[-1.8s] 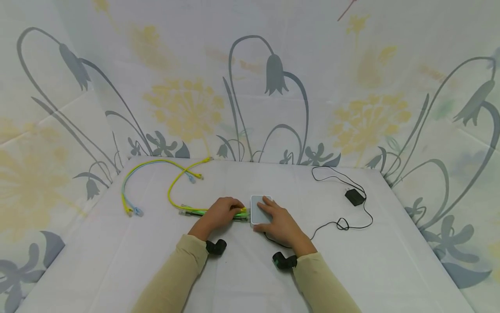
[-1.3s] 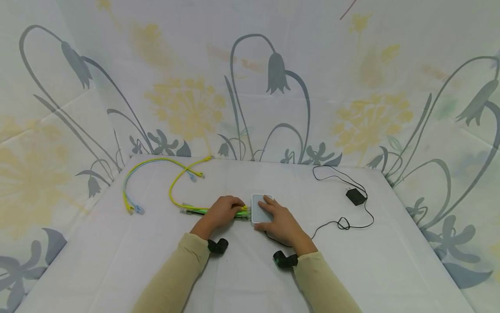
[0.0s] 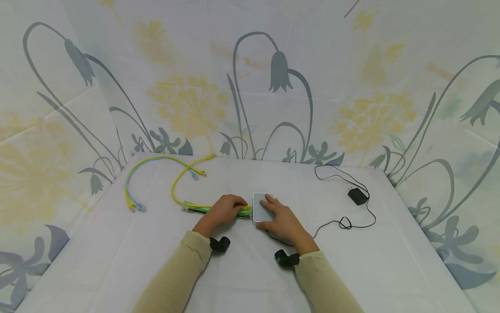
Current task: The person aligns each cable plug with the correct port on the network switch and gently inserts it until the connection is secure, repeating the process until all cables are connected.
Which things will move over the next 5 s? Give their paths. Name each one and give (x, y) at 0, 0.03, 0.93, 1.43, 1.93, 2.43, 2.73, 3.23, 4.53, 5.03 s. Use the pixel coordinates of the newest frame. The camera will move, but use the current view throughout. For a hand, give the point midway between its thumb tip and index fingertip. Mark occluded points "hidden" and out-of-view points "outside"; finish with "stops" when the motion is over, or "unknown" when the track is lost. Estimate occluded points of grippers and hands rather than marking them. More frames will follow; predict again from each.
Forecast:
left hand: (249, 206) (249, 206) (248, 206) (249, 206) (249, 206) (250, 206) (250, 206) (249, 206) (216, 204) (199, 202)

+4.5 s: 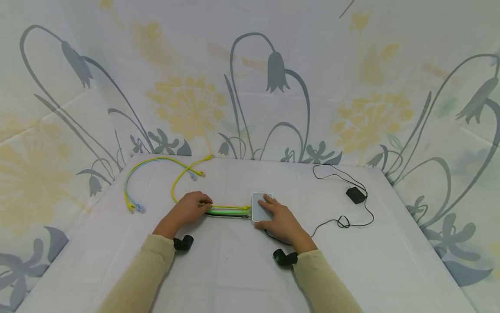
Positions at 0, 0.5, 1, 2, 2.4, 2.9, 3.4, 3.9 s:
left hand: (215, 205) (198, 202) (178, 200) (159, 208) (148, 209) (145, 208) (154, 204) (161, 199)

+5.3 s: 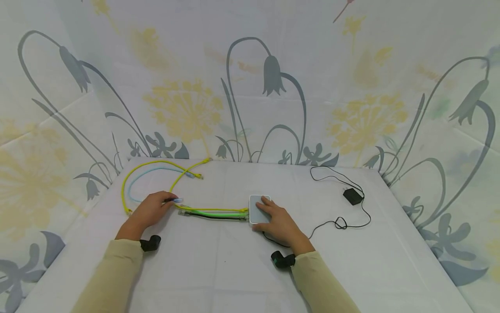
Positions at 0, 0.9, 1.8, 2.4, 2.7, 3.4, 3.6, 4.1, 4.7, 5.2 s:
light blue ethernet cable: (138, 177) (141, 181) (149, 184) (157, 185) (160, 187) (168, 188) (169, 189) (172, 190) (176, 191) (177, 191)
left hand: (179, 200) (193, 200) (206, 202) (215, 202) (219, 201) (228, 203) (229, 202) (234, 203) (239, 204) (242, 204)

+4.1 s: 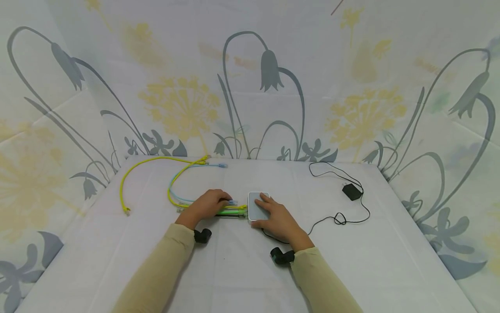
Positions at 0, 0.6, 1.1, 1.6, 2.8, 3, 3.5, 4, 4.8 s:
left hand: (233, 201) (238, 201) (241, 201) (243, 201) (245, 201) stops

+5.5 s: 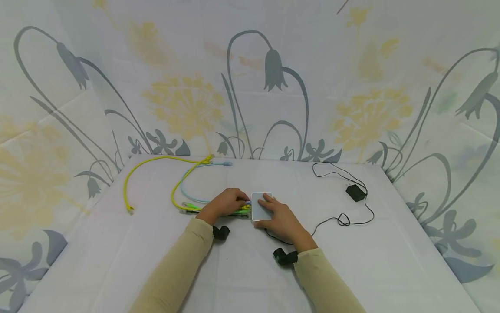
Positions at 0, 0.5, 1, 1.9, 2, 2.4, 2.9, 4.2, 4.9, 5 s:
left hand: (250, 201) (248, 202) (237, 203) (216, 204) (213, 203) (200, 203) (186, 205) (154, 207) (135, 210) (135, 211)

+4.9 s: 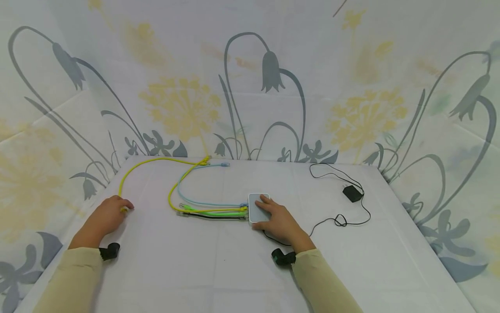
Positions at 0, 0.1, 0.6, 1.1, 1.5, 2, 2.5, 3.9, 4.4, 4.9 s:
yellow ethernet cable: (146, 161) (146, 161) (146, 161) (146, 162) (145, 164) (146, 167) (146, 170) (147, 171) stops
left hand: (131, 212) (131, 213) (130, 210) (133, 210) (143, 207) (154, 202) (169, 194) (185, 192) (194, 191) (203, 192)

